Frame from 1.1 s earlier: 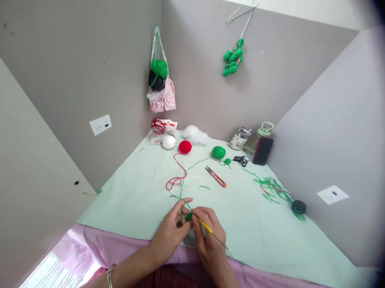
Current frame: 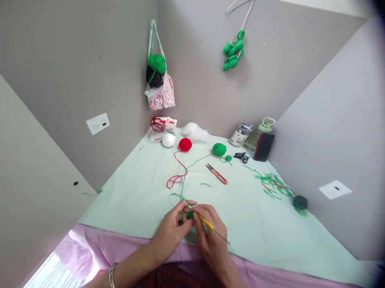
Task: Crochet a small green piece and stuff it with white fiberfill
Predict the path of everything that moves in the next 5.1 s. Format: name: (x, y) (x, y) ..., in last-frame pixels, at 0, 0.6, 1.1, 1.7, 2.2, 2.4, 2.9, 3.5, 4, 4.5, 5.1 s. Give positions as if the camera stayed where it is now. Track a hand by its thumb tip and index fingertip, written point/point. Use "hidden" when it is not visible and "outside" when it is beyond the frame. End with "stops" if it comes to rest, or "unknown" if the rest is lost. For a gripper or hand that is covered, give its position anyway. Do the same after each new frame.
yellow-handled crochet hook: (209, 225) (222, 230) (242, 255) (238, 234) (235, 219) (238, 209) (239, 239) (239, 221) (235, 214) (243, 216) (247, 245)
small green crochet piece: (190, 214) (194, 216) (207, 222) (200, 208) (203, 213) (204, 212) (198, 208) (204, 209) (203, 213) (198, 210) (201, 216)
left hand: (197, 218)/(197, 207) (198, 214)/(195, 200) (210, 213)/(211, 199) (210, 209)/(207, 191) (208, 209)/(211, 195) (206, 208)/(209, 196) (206, 211)/(205, 194) (210, 212)/(207, 191) (207, 210)/(208, 196) (203, 213)/(205, 198) (207, 221)/(206, 204)
right hand: (198, 216)/(189, 211) (204, 217)/(196, 214) (219, 227)/(212, 219) (211, 216)/(205, 210) (217, 209)/(210, 208) (223, 204)/(214, 205) (213, 219)/(203, 213) (213, 212)/(206, 207) (218, 207)/(211, 205) (225, 210)/(213, 210) (222, 230)/(212, 225)

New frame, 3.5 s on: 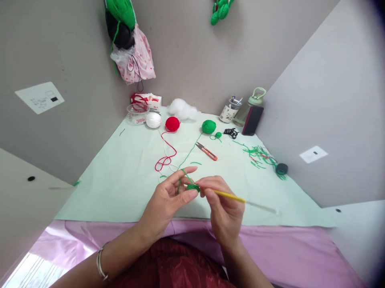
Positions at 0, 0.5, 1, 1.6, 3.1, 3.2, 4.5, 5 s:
yellow-handled crochet hook: (229, 195) (225, 189) (233, 189) (237, 216) (224, 199) (222, 202) (219, 210) (223, 202)
small green crochet piece: (193, 188) (192, 191) (187, 189) (190, 195) (195, 207) (195, 209) (194, 209) (196, 207)
left hand: (199, 190)/(196, 170) (196, 188)/(197, 174) (192, 191)/(194, 176) (197, 199)/(195, 183) (198, 202)/(199, 183) (200, 205)/(201, 185) (200, 210)/(200, 183) (201, 213)/(200, 182)
right hand: (202, 190)/(194, 186) (207, 184)/(199, 183) (215, 186)/(202, 187) (212, 206)/(201, 203) (209, 196)/(201, 197) (205, 197)/(198, 198) (198, 204)/(193, 203) (203, 200)/(200, 199)

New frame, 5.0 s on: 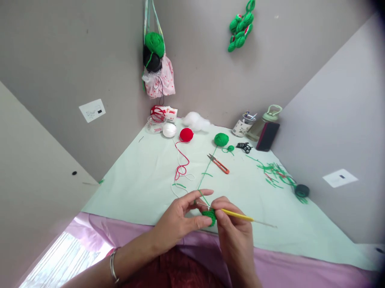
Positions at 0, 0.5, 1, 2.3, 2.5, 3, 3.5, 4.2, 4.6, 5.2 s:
yellow-handled crochet hook: (237, 215) (238, 205) (252, 207) (243, 207) (243, 203) (247, 221) (246, 211) (241, 201) (227, 218) (178, 176)
small green crochet piece: (209, 217) (208, 214) (203, 209) (203, 204) (205, 206) (199, 203) (205, 208) (201, 206) (195, 211) (146, 177)
left hand: (215, 223)/(213, 193) (211, 215)/(210, 190) (206, 210)/(208, 187) (206, 201)/(208, 185) (207, 204)/(209, 185) (206, 205)/(207, 189) (209, 207)/(210, 187) (207, 203)/(206, 195) (202, 199)/(196, 205) (145, 163)/(144, 170)
right hand: (217, 211)/(213, 209) (224, 203)/(218, 204) (232, 205)/(220, 207) (223, 201)/(215, 201) (222, 198)/(215, 200) (220, 210)/(209, 208) (225, 204)/(215, 206) (224, 198)/(218, 200) (204, 211)/(200, 190) (240, 172)/(236, 167)

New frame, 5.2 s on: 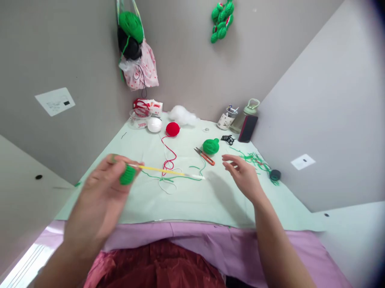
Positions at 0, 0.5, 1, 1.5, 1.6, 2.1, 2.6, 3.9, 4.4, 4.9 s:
yellow-handled crochet hook: (162, 170) (203, 221) (202, 223) (200, 224) (200, 224) (197, 226) (197, 224) (193, 219) (195, 210) (202, 200)
small green crochet piece: (128, 174) (181, 210) (185, 213) (185, 214) (185, 214) (185, 216) (185, 216) (175, 204) (177, 194) (175, 185)
green yarn ball: (211, 146) (217, 149) (216, 154) (220, 155) (221, 154) (222, 156) (221, 151) (196, 125) stops
left hand: (125, 159)/(124, 166) (188, 198)/(183, 204) (191, 202)/(187, 208) (192, 203)/(187, 209) (192, 203)/(187, 209) (192, 205)/(187, 211) (193, 205)/(187, 211) (182, 191)/(178, 197) (183, 183)/(178, 186) (180, 169)/(176, 173)
right hand: (224, 162)/(220, 158) (216, 149)/(220, 146) (216, 157)/(217, 153) (224, 158)/(222, 154) (225, 157)/(224, 156) (232, 156)/(225, 151) (226, 157)/(228, 156) (209, 173)/(201, 167) unknown

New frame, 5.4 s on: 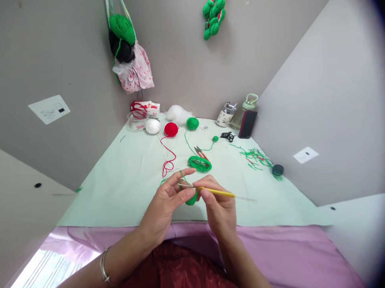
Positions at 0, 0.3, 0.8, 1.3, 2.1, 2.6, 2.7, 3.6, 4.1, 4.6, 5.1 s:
yellow-handled crochet hook: (218, 192) (224, 189) (231, 182) (235, 196) (231, 186) (219, 218) (207, 231) (223, 190) (231, 187) (231, 206) (211, 223)
left hand: (196, 186)/(194, 172) (195, 194)/(195, 174) (192, 192)/(192, 176) (190, 189)/(191, 176) (192, 191)/(193, 172) (194, 192)/(190, 175) (195, 190)/(191, 174) (192, 187)/(191, 172) (190, 189)/(190, 174) (191, 187)/(192, 174) (193, 186)/(195, 175)
right hand: (200, 189)/(194, 185) (207, 185)/(198, 185) (219, 182)/(205, 188) (210, 189)/(200, 188) (215, 186)/(205, 190) (200, 201)/(190, 197) (198, 200)/(188, 196) (206, 187)/(197, 188) (212, 187)/(200, 188) (206, 195)/(196, 190) (198, 196)/(190, 190)

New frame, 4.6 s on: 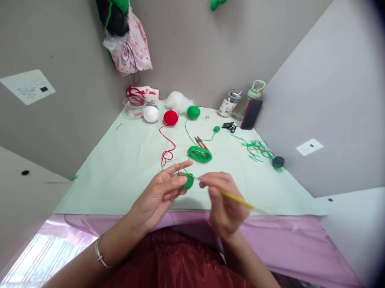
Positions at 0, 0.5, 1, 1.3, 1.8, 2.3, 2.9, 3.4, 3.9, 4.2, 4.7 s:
yellow-handled crochet hook: (233, 198) (212, 214) (228, 174) (235, 182) (237, 183) (243, 179) (232, 174) (238, 188) (227, 193) (225, 178) (229, 170)
small green crochet piece: (188, 181) (188, 190) (191, 183) (187, 182) (188, 184) (186, 179) (186, 183) (184, 181) (188, 183) stops
right hand: (207, 185)/(197, 180) (198, 186)/(190, 180) (211, 173)/(202, 175) (210, 180)/(199, 181) (213, 180)/(202, 181) (215, 177)/(206, 175) (212, 175)/(201, 178) (211, 182)/(201, 180) (205, 183)/(196, 178) (206, 175)/(197, 177) (216, 171)/(205, 177)

